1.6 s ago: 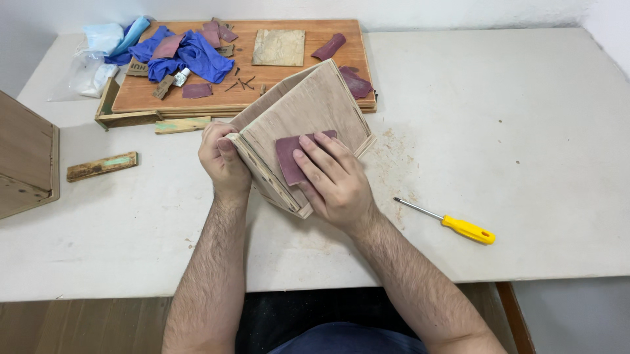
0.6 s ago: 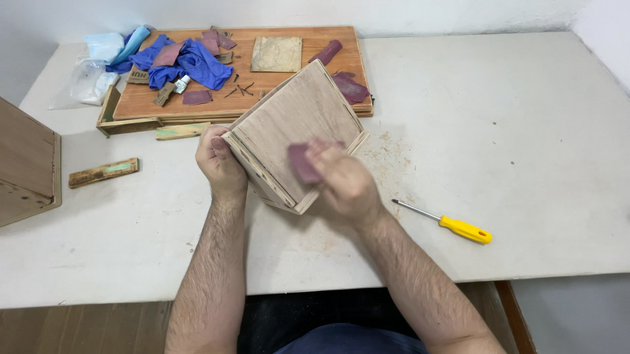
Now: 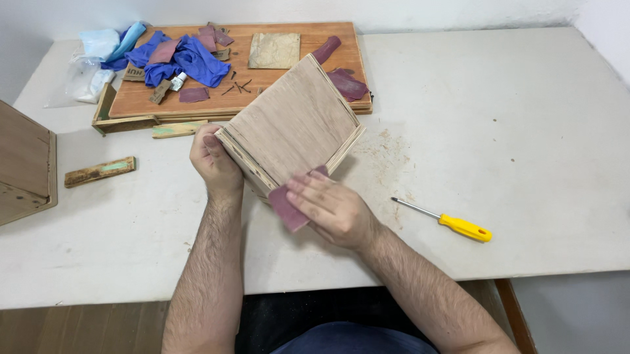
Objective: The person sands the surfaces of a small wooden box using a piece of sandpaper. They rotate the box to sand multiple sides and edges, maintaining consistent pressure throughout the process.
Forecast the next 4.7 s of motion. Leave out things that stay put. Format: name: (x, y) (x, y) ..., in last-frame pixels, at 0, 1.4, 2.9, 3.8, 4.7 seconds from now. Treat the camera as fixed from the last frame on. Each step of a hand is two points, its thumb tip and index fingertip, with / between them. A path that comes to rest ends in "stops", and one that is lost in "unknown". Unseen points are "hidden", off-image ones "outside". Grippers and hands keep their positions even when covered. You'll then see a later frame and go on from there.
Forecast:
small plywood box: (289, 130) (289, 131) (296, 141) stops
maroon sandpaper piece: (297, 198) (343, 144) (345, 157) (358, 138) (339, 93)
right hand: (297, 223)/(285, 198) (339, 162)/(338, 137) (343, 171)/(337, 148) (355, 153)/(355, 128) (338, 111)/(336, 84)

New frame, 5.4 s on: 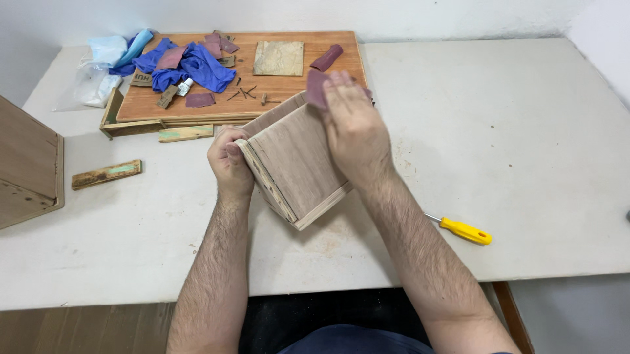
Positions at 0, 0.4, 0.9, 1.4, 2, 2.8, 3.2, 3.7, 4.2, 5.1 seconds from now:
maroon sandpaper piece: (330, 89) (284, 133) (273, 150) (267, 161) (290, 131) (318, 196) (334, 177) (334, 177) (347, 172) (334, 180)
left hand: (226, 142)/(250, 146) (228, 143)/(251, 146) (224, 141)/(249, 145) (225, 141)/(248, 144) (226, 141)/(251, 145) (224, 141)/(248, 144) (218, 139)/(243, 144) stops
right hand: (323, 108)/(322, 82) (281, 152)/(273, 129) (280, 167)/(265, 148) (271, 180)/(257, 159) (295, 148)/(281, 125) (316, 213)/(305, 196) (304, 225)/(317, 173) (309, 217)/(314, 175) (318, 208)/(328, 165) (314, 215)/(311, 181)

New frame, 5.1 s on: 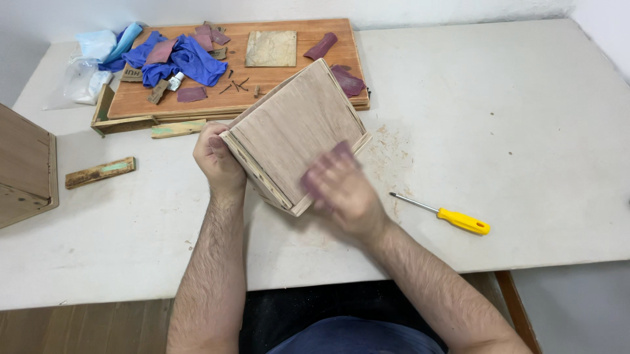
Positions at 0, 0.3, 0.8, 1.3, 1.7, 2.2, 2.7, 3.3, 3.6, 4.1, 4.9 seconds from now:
small plywood box: (294, 136) (296, 138) (293, 134) (293, 132) (292, 132) (295, 133) (293, 134) (299, 138) (302, 142) stops
maroon sandpaper piece: (329, 173) (347, 157) (316, 181) (343, 153) (311, 193) (347, 149) (320, 189) (329, 176) (338, 164) (357, 131) (303, 138)
left hand: (208, 135)/(232, 137) (213, 138)/(236, 141) (205, 134)/(233, 139) (203, 132)/(232, 139) (202, 133)/(233, 139) (211, 134)/(235, 139) (208, 135)/(233, 140) (217, 142)/(238, 143) (220, 144)/(242, 146) stops
right hand: (309, 209)/(305, 175) (334, 181)/(332, 148) (303, 217)/(292, 187) (327, 177)/(325, 145) (295, 233)/(285, 203) (335, 174)/(331, 143) (310, 226)/(296, 197) (312, 211)/(307, 180) (320, 195)/(318, 162) (343, 159)/(342, 124) (289, 176)/(277, 145)

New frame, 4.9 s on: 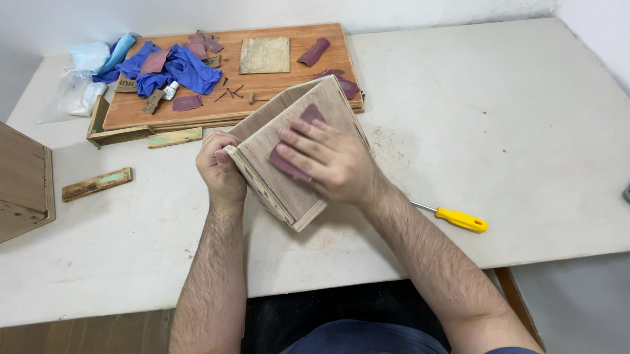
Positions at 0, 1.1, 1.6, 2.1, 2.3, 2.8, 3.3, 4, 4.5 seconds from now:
maroon sandpaper piece: (299, 144) (286, 111) (296, 109) (256, 144) (309, 94) (270, 136) (299, 109) (286, 182) (351, 149)
right hand: (287, 182)/(274, 151) (267, 143)/(258, 109) (279, 141)/(270, 109) (243, 186)/(228, 149) (286, 115)/(284, 85) (260, 174)/(245, 144) (279, 140)/(273, 105) (281, 224)/(262, 192) (343, 172)/(338, 140)

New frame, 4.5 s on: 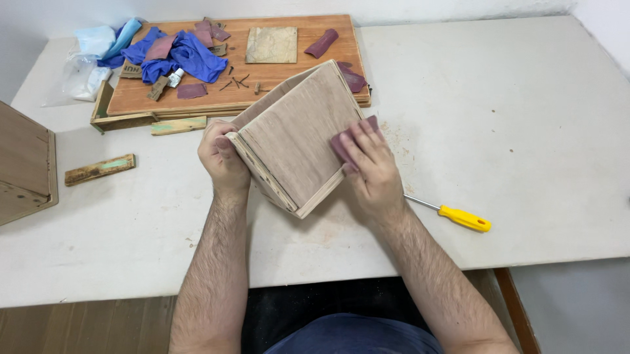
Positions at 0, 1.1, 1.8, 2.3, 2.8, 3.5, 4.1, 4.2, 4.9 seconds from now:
maroon sandpaper piece: (354, 142) (335, 158) (309, 194) (345, 145) (308, 197) (318, 179) (341, 149) (358, 140) (362, 139)
right hand: (345, 165)/(341, 132) (321, 191)/(316, 155) (297, 236)/(284, 205) (334, 171)/(330, 139) (298, 236)/(284, 208) (305, 219)/(295, 185) (337, 180)/(324, 148) (346, 164)/(344, 130) (350, 161)/(349, 129)

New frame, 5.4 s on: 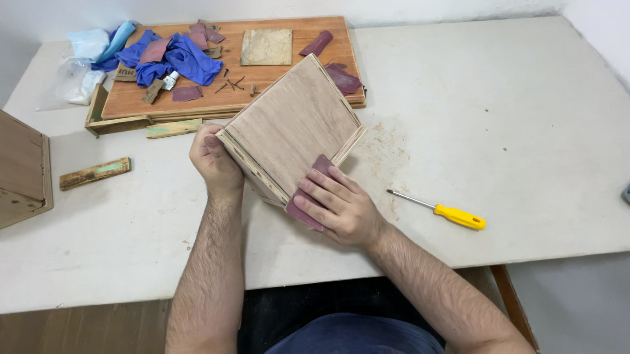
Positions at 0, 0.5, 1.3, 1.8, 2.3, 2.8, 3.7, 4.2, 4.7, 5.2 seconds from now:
small plywood box: (290, 132) (296, 134) (289, 132) (291, 132) (296, 133) (290, 128) (295, 133) (297, 134) (300, 143) (303, 151)
maroon sandpaper piece: (315, 193) (354, 140) (326, 171) (310, 192) (324, 166) (302, 143) (280, 92) (269, 131) (330, 93) (315, 128)
left hand: (204, 133)/(229, 138) (210, 138)/(234, 141) (202, 133)/(229, 139) (206, 136)/(230, 138) (213, 138)/(235, 140) (204, 128)/(233, 133) (214, 137)/(237, 139) (214, 141)/(237, 141) (221, 142)/(243, 142) (223, 145)/(247, 145)
right hand: (307, 229)/(291, 201) (346, 163)/(342, 130) (310, 203)/(303, 170) (311, 235)/(287, 204) (309, 198)/(304, 161) (288, 176)/(279, 141) (265, 123)/(252, 91) (267, 172)/(246, 141) (314, 115)/(312, 80) (304, 162)/(292, 130)

